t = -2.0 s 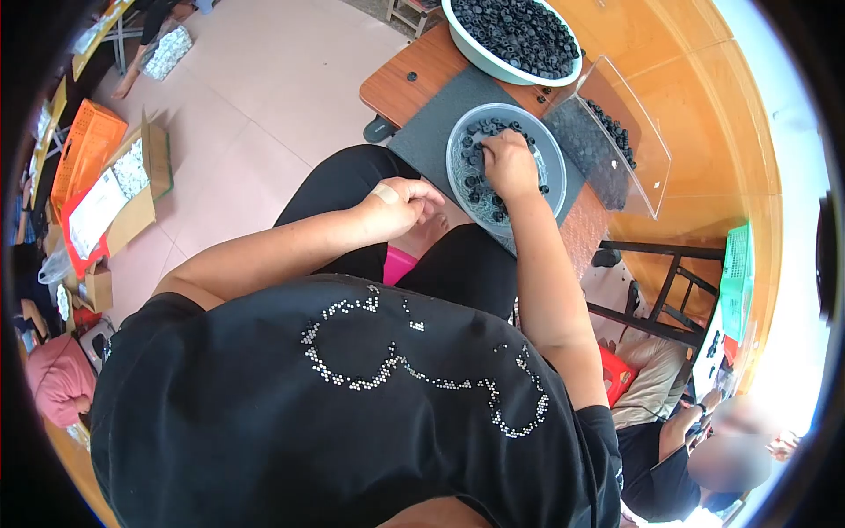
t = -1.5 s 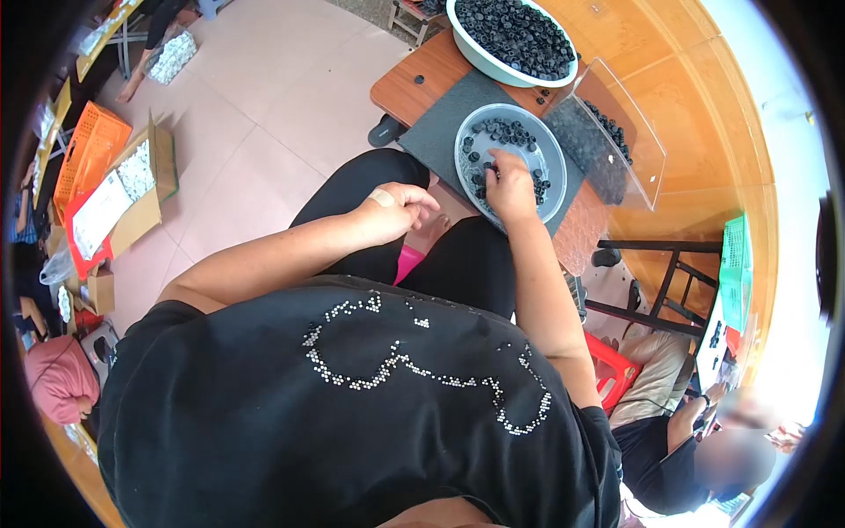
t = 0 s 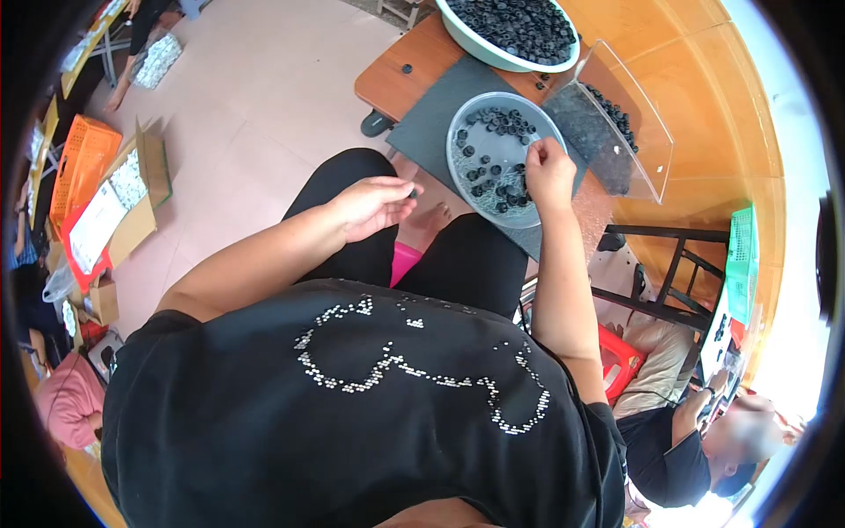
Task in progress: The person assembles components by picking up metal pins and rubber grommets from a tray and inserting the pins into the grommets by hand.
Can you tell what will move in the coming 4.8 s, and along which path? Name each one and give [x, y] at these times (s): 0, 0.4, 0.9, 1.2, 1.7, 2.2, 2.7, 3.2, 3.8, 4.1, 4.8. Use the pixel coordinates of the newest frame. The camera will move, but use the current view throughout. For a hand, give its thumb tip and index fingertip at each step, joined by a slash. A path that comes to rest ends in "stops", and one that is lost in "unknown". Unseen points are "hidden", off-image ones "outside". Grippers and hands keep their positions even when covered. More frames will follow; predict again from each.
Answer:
black rubber grommet: [413, 193] [465, 211] [483, 232] [483, 240] [486, 244] [481, 242] [477, 243] [486, 225] [575, 212] stops
left hand: [408, 185]/[418, 191] [457, 204]/[468, 202] [473, 228]/[484, 224] [472, 233]/[480, 231] [478, 238]/[485, 236] [472, 237]/[481, 234] [473, 234]/[481, 230] [480, 224]/[495, 213] [494, 183]/[499, 167] [497, 167]/[495, 158] [510, 164]/[508, 153]
right hand: [534, 152]/[532, 151] [502, 229]/[505, 223] [501, 242]/[501, 237] [495, 249]/[496, 244] [495, 246]/[495, 238] [496, 248]/[492, 245] [486, 244]/[482, 241] [487, 237]/[493, 226] [579, 216]/[583, 211] stops

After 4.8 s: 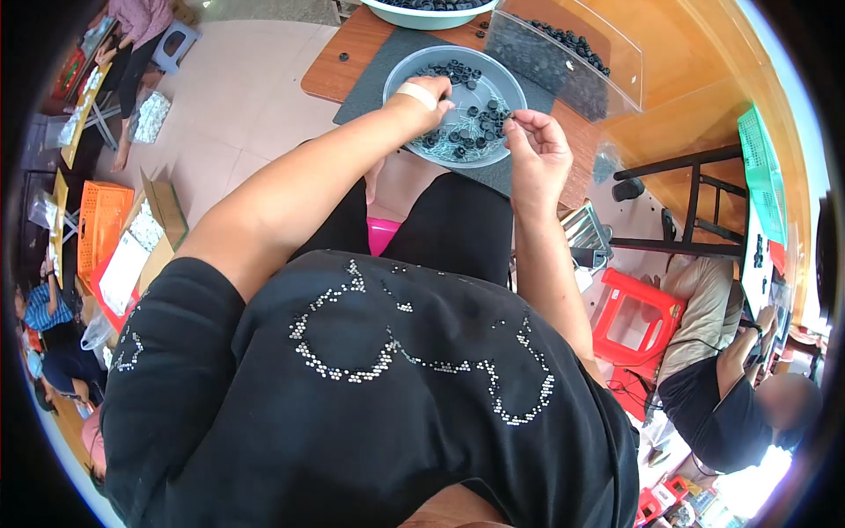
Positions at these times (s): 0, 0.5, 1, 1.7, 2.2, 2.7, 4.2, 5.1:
black rubber grommet: [508, 117] [472, 127] [462, 134] [468, 134] [471, 134] [474, 134] [467, 139] [436, 149]
black rubber grommet: hidden [452, 121] [455, 126] [460, 127] [466, 126] [464, 127] [459, 134] [435, 143]
left hand: [450, 106]/[447, 97] [443, 123]/[459, 108] [446, 133]/[463, 115] [452, 132]/[467, 114] [450, 129]/[466, 115] [450, 135]/[467, 117] [448, 143]/[476, 124] [426, 154]/[449, 126]
right hand: [508, 124]/[516, 115] [475, 139]/[480, 127] [467, 145]/[473, 131] [468, 145]/[481, 137] [474, 146]/[480, 136] [472, 147]/[484, 134] [465, 153]/[476, 139] [436, 157]/[440, 145]

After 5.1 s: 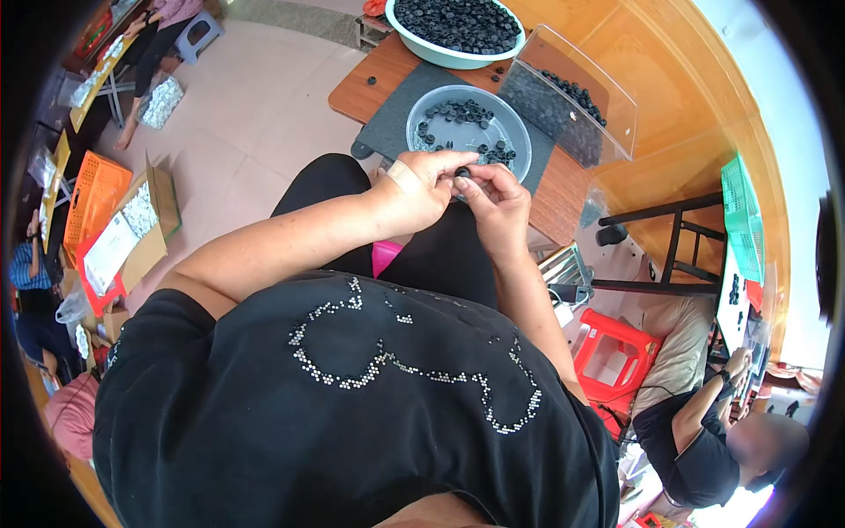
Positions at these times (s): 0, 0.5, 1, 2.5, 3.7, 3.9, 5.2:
black rubber grommet: [462, 176] [458, 173] [576, 70] hidden hidden hidden hidden
black rubber grommet: [462, 170] [457, 169] [576, 67] hidden hidden hidden hidden
black rubber grommet: hidden hidden hidden hidden hidden [482, 141] [479, 188]
small metal pin: hidden hidden hidden hidden [516, 138] [511, 139] [488, 183]
left hand: [454, 178]/[476, 157] [441, 188]/[470, 156] [377, 183]/[394, 159] [417, 189]/[431, 189] [468, 142]/[468, 136] [479, 144]/[486, 138] [476, 196]/[489, 185]
right hand: [460, 182]/[465, 172] [453, 180]/[461, 171] [560, 94]/[564, 92] [500, 152]/[499, 147] [526, 140]/[523, 136] [521, 141]/[518, 140] [492, 188]/[497, 187]

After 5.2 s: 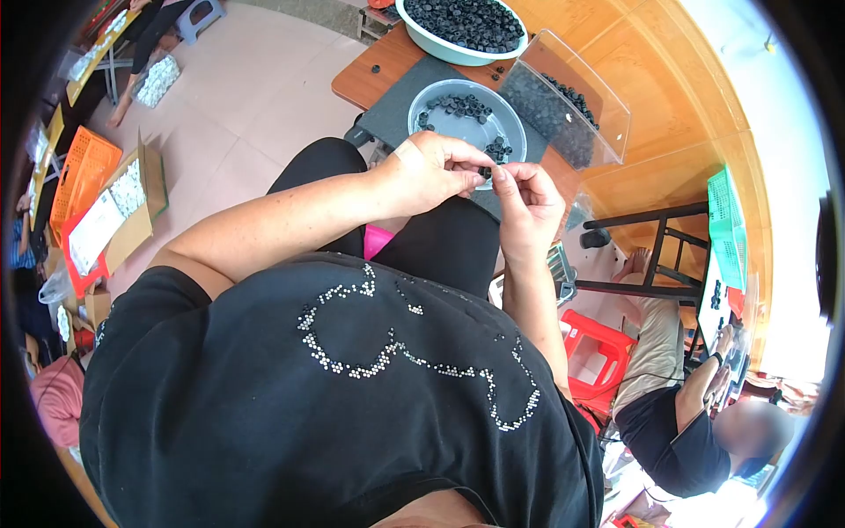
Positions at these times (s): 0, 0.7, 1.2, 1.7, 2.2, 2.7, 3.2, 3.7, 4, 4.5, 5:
black rubber grommet: [485, 172] [473, 170] [465, 170] [489, 166] [515, 159] [511, 159] [509, 162] [507, 164] [504, 164] [510, 163] [513, 164]
left hand: [482, 179]/[493, 170] [455, 189]/[464, 185] [462, 171]/[471, 169] [457, 157]/[466, 148] [425, 120]/[430, 116] [484, 140]/[487, 137] [497, 155]/[506, 146] [490, 145]/[498, 147] [492, 144]/[498, 147] [499, 149]/[509, 148] [502, 149]/[512, 148]
right hand: [497, 173]/[502, 171] [453, 188]/[457, 180] [467, 183]/[474, 173] [482, 174]/[493, 167] [511, 164]/[521, 160] [505, 164]/[516, 157] [507, 169]/[518, 161] [503, 171]/[514, 162] [499, 172]/[510, 163] [506, 170]/[517, 164] [509, 173]/[524, 168]

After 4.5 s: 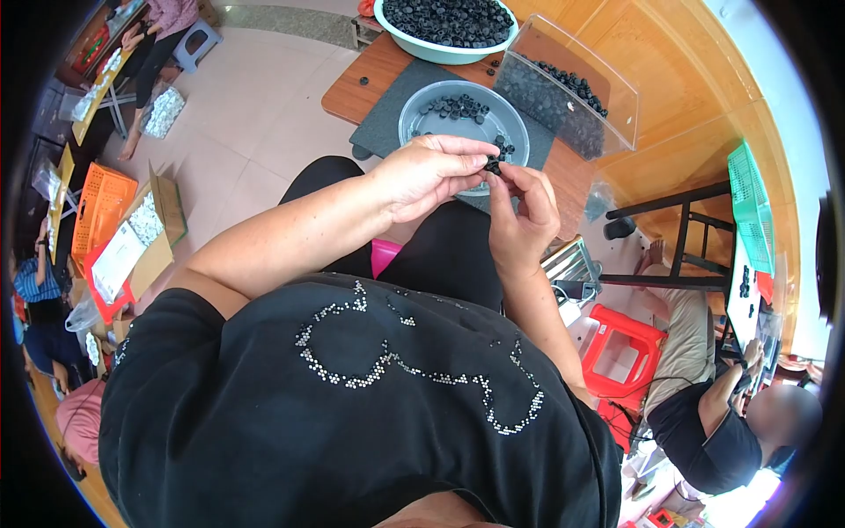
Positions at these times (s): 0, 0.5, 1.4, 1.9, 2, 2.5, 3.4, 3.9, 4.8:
black rubber grommet: [495, 169] [498, 170] [488, 178] [483, 184] [481, 185] [474, 185] [451, 191] [511, 98] [575, 72]
black rubber grommet: [491, 162] [497, 162] [488, 171] [483, 180] [481, 180] [474, 180] [451, 188] [510, 94] [575, 68]
left hand: [480, 156]/[495, 152] [484, 154]/[498, 151] [477, 175]/[496, 164] [475, 179]/[488, 177] [473, 181]/[487, 178] [459, 188]/[484, 174] [405, 193]/[419, 173] [375, 189]/[386, 179] [375, 200]/[386, 192]
right hand: [492, 178]/[503, 170] [496, 181]/[510, 174] [482, 191]/[497, 175] [473, 194]/[482, 167] [473, 194]/[481, 168] [469, 190]/[476, 166] [447, 202]/[451, 187] [527, 93]/[509, 88] [580, 83]/[579, 82]

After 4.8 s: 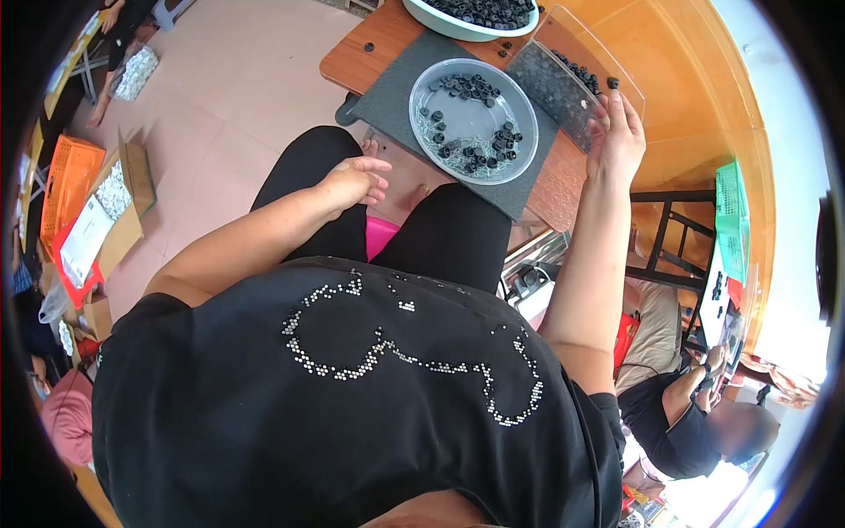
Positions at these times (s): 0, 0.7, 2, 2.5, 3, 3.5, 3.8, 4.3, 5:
black rubber grommet: hidden [498, 133] [403, 179] [411, 168] [421, 155] [399, 164] [404, 167] [438, 159] [445, 164]
black rubber grommet: hidden hidden hidden hidden hidden hidden [457, 143] [464, 150] [470, 154]
left hand: [378, 181]/[389, 172] [396, 179]/[409, 176] [402, 171]/[407, 172] [401, 169]/[407, 170] [437, 137]/[446, 145] [411, 151]/[423, 150] [415, 154]/[427, 153] [455, 141]/[466, 143] [462, 142]/[473, 148]
right hand: [616, 97]/[613, 94] [498, 139]/[504, 129] [459, 122]/[460, 120] [446, 122]/[445, 117] [471, 139]/[473, 135] [467, 151]/[465, 144] [458, 146]/[457, 137] [467, 158]/[472, 145] [481, 165]/[481, 158]

